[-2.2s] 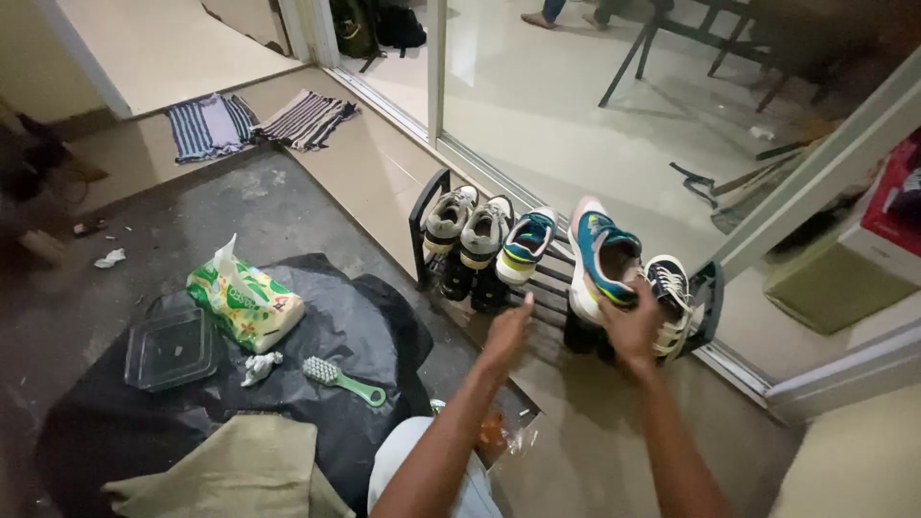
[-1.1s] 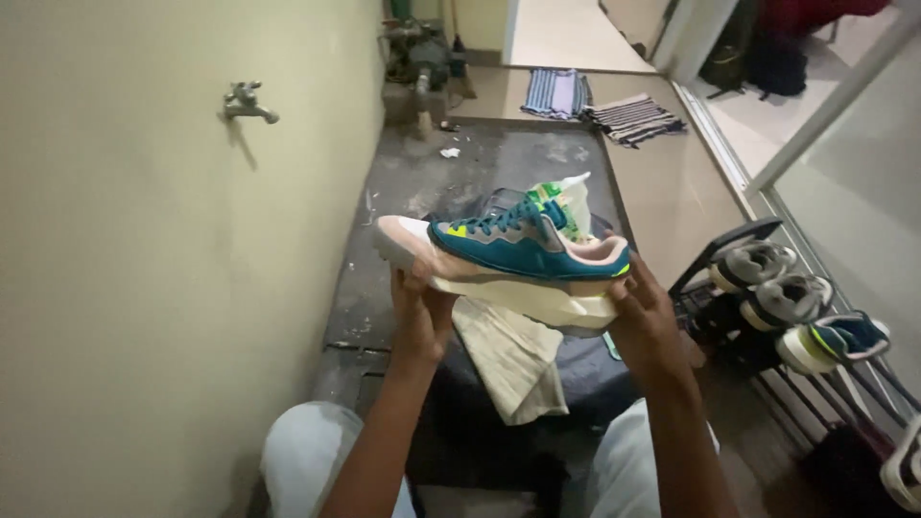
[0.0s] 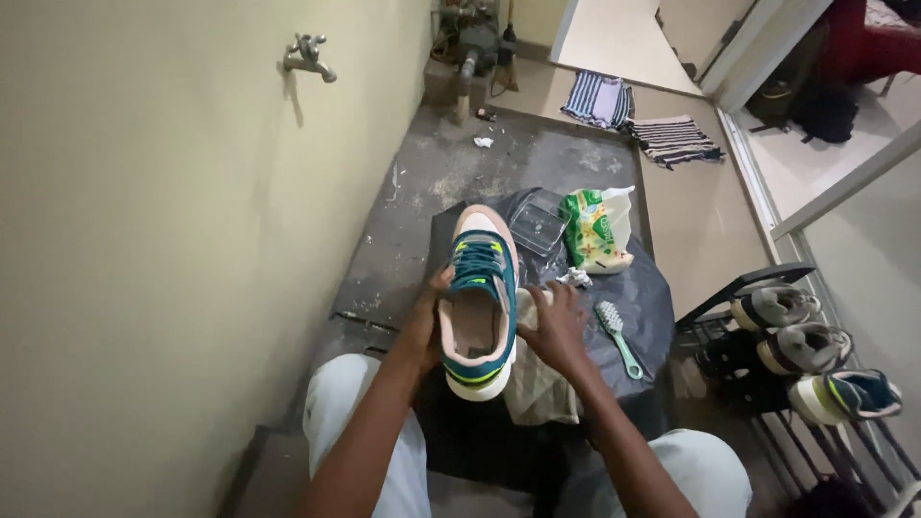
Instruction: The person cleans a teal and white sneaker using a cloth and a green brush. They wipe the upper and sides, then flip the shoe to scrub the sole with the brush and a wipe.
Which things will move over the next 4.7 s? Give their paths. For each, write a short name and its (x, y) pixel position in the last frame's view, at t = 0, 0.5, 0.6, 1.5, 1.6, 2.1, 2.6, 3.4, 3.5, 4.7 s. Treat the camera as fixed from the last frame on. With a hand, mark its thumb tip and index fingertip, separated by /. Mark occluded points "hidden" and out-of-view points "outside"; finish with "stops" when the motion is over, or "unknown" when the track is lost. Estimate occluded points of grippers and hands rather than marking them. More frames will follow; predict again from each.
teal and white sneaker: (479, 302) (468, 304) (465, 302) (445, 288) (445, 288) (457, 291) (480, 294) (505, 302) (506, 302) (544, 323)
beige cloth: (541, 371) (539, 353) (546, 345) (552, 329) (538, 328) (549, 351) stops
wooden brush with black bristles: hidden hidden hidden hidden hidden (539, 300) (541, 304) (580, 310) (585, 295) (586, 303)
left hand: (458, 260)/(467, 258) (430, 272)/(441, 264) (429, 268)/(443, 260) (384, 272)/(419, 264) (397, 265)/(432, 262) (415, 260)/(449, 268) (442, 293)/(448, 295) (493, 280)/(482, 260) (512, 278)/(479, 255) (535, 305)/(502, 283)
right hand: (514, 327)/(527, 287) (543, 315)/(550, 309) (560, 313)/(559, 311) (543, 254)/(561, 246) (522, 254)/(546, 243) (544, 320)/(541, 317) (549, 319)/(564, 317) (598, 302)/(594, 297) (585, 300)/(582, 298) (586, 314)/(582, 296)

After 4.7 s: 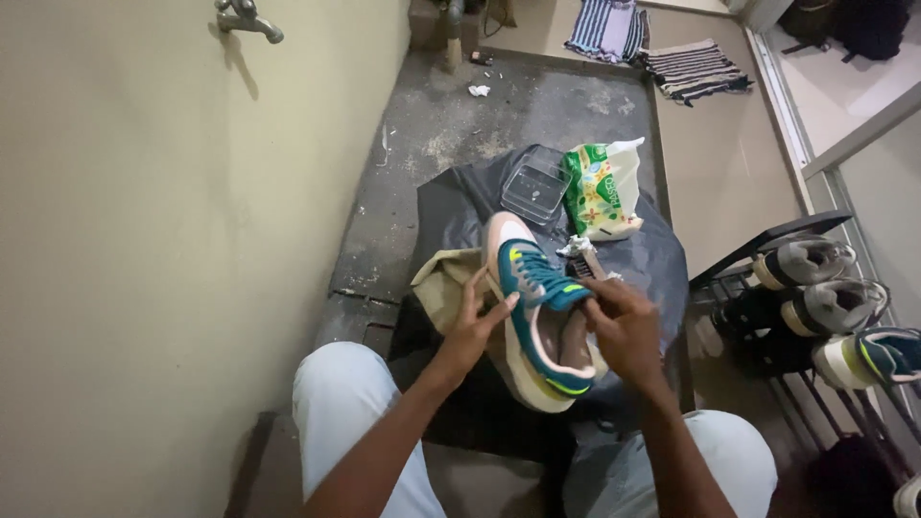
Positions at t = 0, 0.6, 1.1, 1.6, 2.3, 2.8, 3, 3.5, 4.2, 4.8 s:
teal and white sneaker: (537, 311) (523, 316) (529, 316) (532, 311) (523, 305) (496, 297) (485, 293) (480, 298) (466, 290) (438, 269)
green plastic brush: (616, 279) (616, 279) (616, 279) (616, 279) (626, 301) (633, 307) (639, 290) (534, 358) (527, 307) (565, 213)
left hand: (523, 297)/(490, 267) (522, 309)/(528, 300) (531, 317)/(512, 326) (552, 290)/(543, 296) (476, 275)/(494, 286) (499, 311)/(497, 293) (486, 307)/(484, 286) (468, 298)/(475, 281) (444, 284)/(459, 272) (436, 263)/(439, 268)
right hand: (585, 298)/(581, 278) (542, 317)/(544, 299) (540, 338)/(557, 346) (546, 347)/(554, 345) (629, 327)/(635, 328) (642, 329)/(644, 326) (655, 316)/(652, 301) (544, 403)/(542, 374) (537, 352)/(532, 339) (572, 237)/(575, 230)

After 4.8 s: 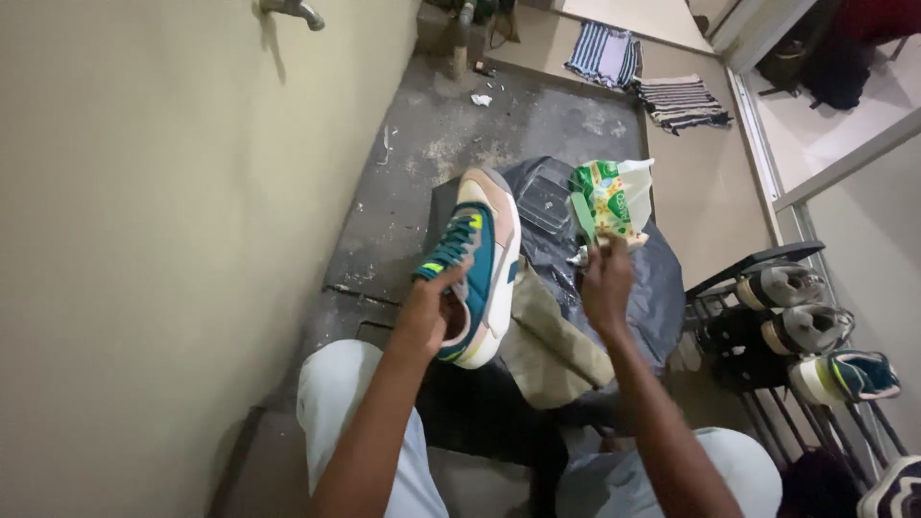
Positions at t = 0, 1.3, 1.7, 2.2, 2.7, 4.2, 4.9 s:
teal and white sneaker: (475, 268) (483, 277) (479, 277) (482, 279) (488, 283) (513, 306) (519, 310)
green plastic brush: (586, 223) (560, 204) (584, 188) (592, 212) (568, 314) (543, 355) (583, 321)
left hand: (476, 261)/(474, 267) (504, 282)/(488, 272) (499, 283)/(487, 276) (499, 276)/(488, 271) (487, 269)/(480, 268) (506, 281)/(506, 276) (508, 283)/(502, 277)
right hand: (591, 247)/(594, 241) (565, 219)/(565, 211) (588, 213)/(592, 192) (593, 230)/(598, 215) (589, 352)/(582, 331) (580, 389)/(563, 370) (607, 362)/(601, 334)

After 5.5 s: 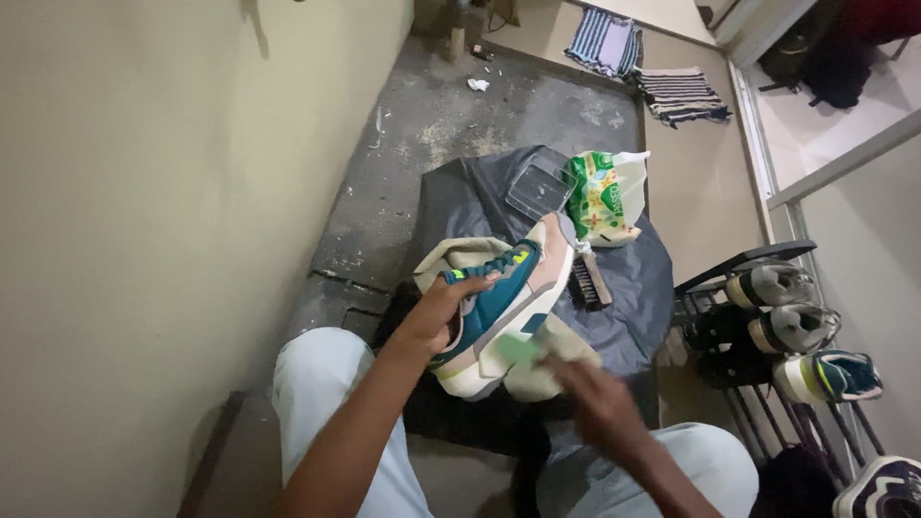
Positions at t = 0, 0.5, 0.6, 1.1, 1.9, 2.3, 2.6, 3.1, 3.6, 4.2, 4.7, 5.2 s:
teal and white sneaker: (504, 302) (505, 303) (507, 302) (501, 302) (494, 290) (486, 284) (493, 295) (493, 290) (490, 280) (497, 285) (488, 286) (481, 283)
green plastic brush: (524, 351) (574, 319) (534, 358) (542, 356) (544, 335) (519, 360) (561, 287) (554, 295) (527, 351) (525, 350) (521, 387) (514, 372)
left hand: (498, 279)/(500, 269) (499, 279)/(498, 270) (501, 278)/(491, 266) (503, 282)/(496, 270) (494, 270)/(481, 257) (486, 266)/(475, 250) (505, 276)/(490, 267) (493, 272)/(484, 257) (487, 263)/(474, 250) (494, 267)/(481, 256) (484, 262)/(476, 256) (475, 264)/(464, 252)
right hand: (564, 388)/(544, 363) (585, 366)/(585, 337) (568, 404)/(548, 376) (549, 402)/(539, 366) (518, 378)/(528, 349) (498, 404)/(505, 372) (528, 322)/(538, 296) (524, 331)/(533, 304) (503, 393)/(507, 365) (511, 392)/(515, 362) (505, 430)/(510, 399) (496, 417)/(503, 393)

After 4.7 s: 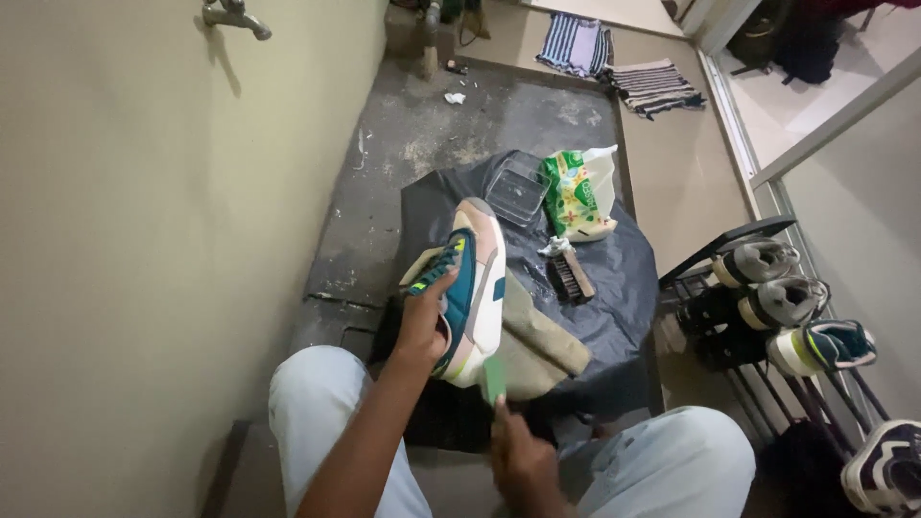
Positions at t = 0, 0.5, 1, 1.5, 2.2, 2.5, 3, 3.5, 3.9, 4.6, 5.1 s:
teal and white sneaker: (465, 292) (458, 290) (433, 274) (407, 261) (431, 267) (431, 272) (443, 266) (455, 285) (445, 280) (471, 295) (468, 296)
beige cloth: (535, 342) (535, 342) (535, 342) (495, 300) (461, 275) (469, 282) (484, 313) (516, 296) (508, 314) (529, 316) (530, 315)
green plastic brush: (495, 384) (489, 371) (598, 317) (594, 335) stops
left hand: (456, 269)/(451, 265) (448, 272)/(441, 262) (425, 252)/(408, 256) (396, 230)/(376, 237) (428, 251)/(416, 249) (425, 259)/(415, 262) (429, 255)/(418, 257) (455, 273)/(450, 266) (436, 259)/(433, 262) (476, 289)/(470, 283) (471, 282)/(466, 277)
right hand: (496, 431)/(498, 400) (487, 420)/(491, 396) (610, 342)/(607, 335) (462, 288)/(468, 307) (461, 267)/(469, 241) (465, 289)/(457, 264) (459, 370)/(450, 346) (492, 254)/(488, 228) (473, 339)/(465, 321) (517, 292)/(516, 273) (514, 313)/(515, 297)

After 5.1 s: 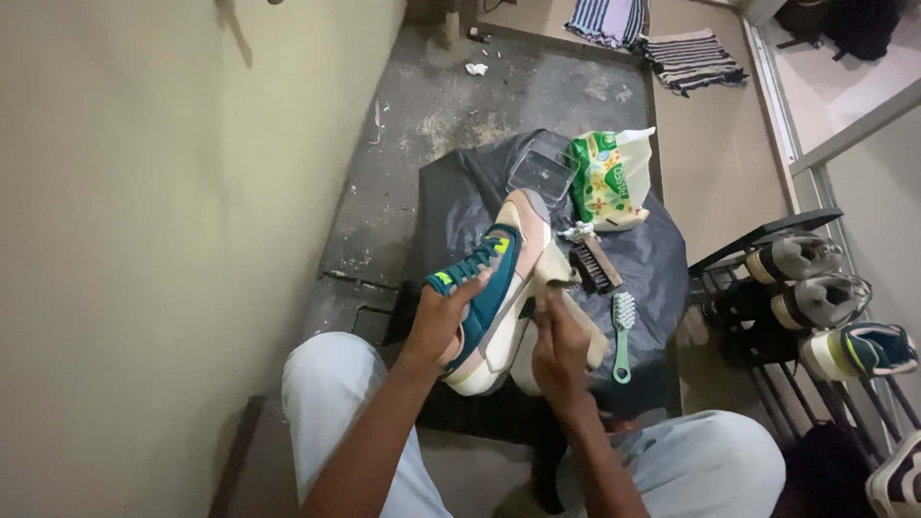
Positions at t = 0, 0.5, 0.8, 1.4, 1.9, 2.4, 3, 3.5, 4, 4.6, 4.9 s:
teal and white sneaker: (491, 291) (481, 263) (474, 253) (481, 274) (499, 284) (508, 283) (505, 300) (491, 299) (494, 296) (502, 292) (516, 303)
beige cloth: (558, 317) (547, 338) (552, 335) (562, 352) stops
green plastic brush: (622, 335) (622, 335) (622, 335) (624, 331) (629, 325) (643, 332) (597, 329) (556, 378) (549, 367) (532, 393) (599, 324)
left hand: (495, 276)/(489, 270) (467, 253)/(467, 241) (451, 244)/(454, 229) (490, 271)/(477, 253) (536, 300)/(514, 285) (503, 361)/(502, 342) (492, 355)/(502, 337) (479, 339)/(483, 319) (488, 331)/(495, 314) (504, 326)/(510, 309) (519, 318)/(524, 317)
right hand: (538, 308)/(539, 291) (507, 397)/(497, 380) (550, 394)/(545, 371) (622, 369)/(629, 373) (621, 355)/(629, 357) (620, 349)/(623, 342) (595, 347)/(598, 327) (545, 417)/(542, 402) (540, 409)/(543, 391) (528, 431)/(533, 404) (585, 355)/(585, 343)

